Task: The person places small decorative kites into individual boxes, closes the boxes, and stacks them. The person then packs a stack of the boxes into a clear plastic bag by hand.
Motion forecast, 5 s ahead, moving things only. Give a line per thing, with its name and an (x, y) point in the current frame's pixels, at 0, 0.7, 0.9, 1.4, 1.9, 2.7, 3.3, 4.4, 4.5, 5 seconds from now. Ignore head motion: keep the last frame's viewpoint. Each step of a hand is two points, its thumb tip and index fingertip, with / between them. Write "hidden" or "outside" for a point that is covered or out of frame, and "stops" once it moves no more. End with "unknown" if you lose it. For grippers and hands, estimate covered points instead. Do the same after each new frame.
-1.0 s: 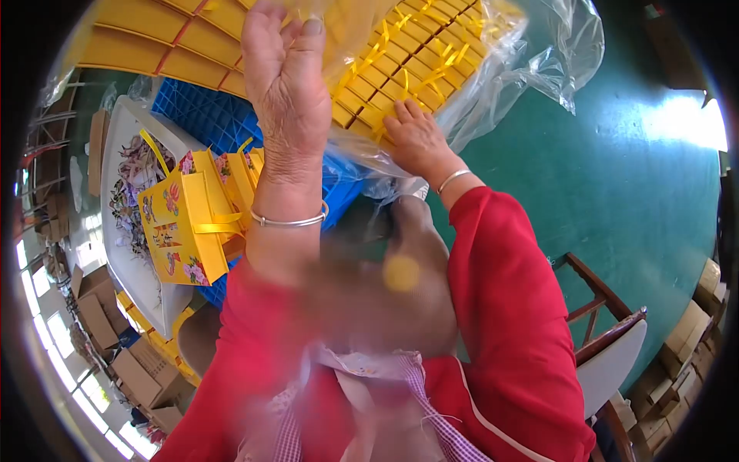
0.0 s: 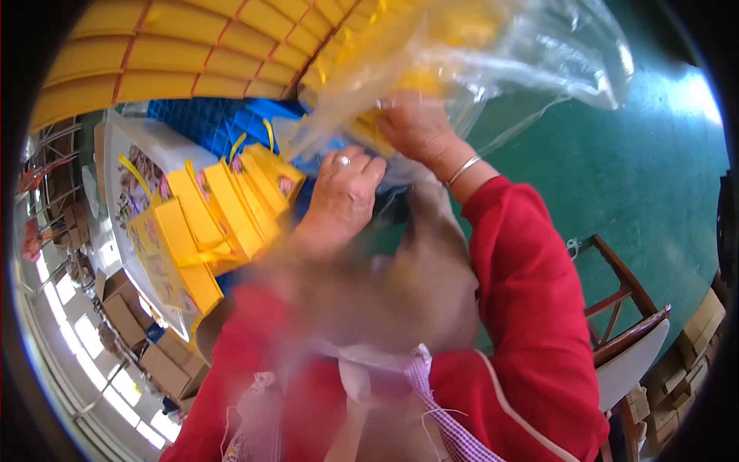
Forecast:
stack of yellow printed boxes: (393, 64) (420, 13) (432, 37) (434, 61) (436, 55) (494, 90) (559, 109) (531, 115) (539, 140) (532, 116)
clear plastic bag: (473, 64) (495, 44) (500, 76) (462, 55) (478, 64) (644, 157) (693, 213) (684, 229) (677, 236) (665, 266)
left hand: (370, 179)/(373, 178) (425, 165)/(427, 162) (436, 187)/(441, 182) (374, 95)/(360, 78) (408, 142)/(403, 143) unknown
right hand: (384, 118)/(390, 119) (404, 116)/(395, 110) (426, 128)/(412, 110) (412, 76)/(417, 71) (436, 140)/(443, 140) unknown

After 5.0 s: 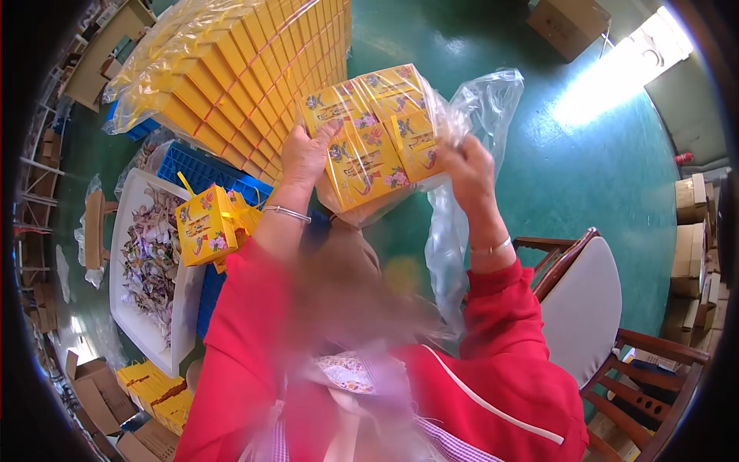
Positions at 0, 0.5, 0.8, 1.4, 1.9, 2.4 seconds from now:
stack of yellow printed boxes: (372, 136) (372, 143) (382, 125) (391, 133) (379, 131) (381, 130)
clear plastic bag: (445, 144) (434, 160) (437, 164) (459, 180) (458, 157) (447, 151)
left hand: (336, 121)/(320, 126) (331, 123)/(309, 120) (405, 160)/(387, 127) (428, 181)/(412, 126) (423, 175)/(423, 139) (405, 170)/(403, 138)
right hand: (445, 148)/(448, 152) (435, 153)/(432, 149) (446, 146)/(458, 138) (480, 129)/(480, 137) (440, 139)/(440, 145) (410, 175)/(414, 169)

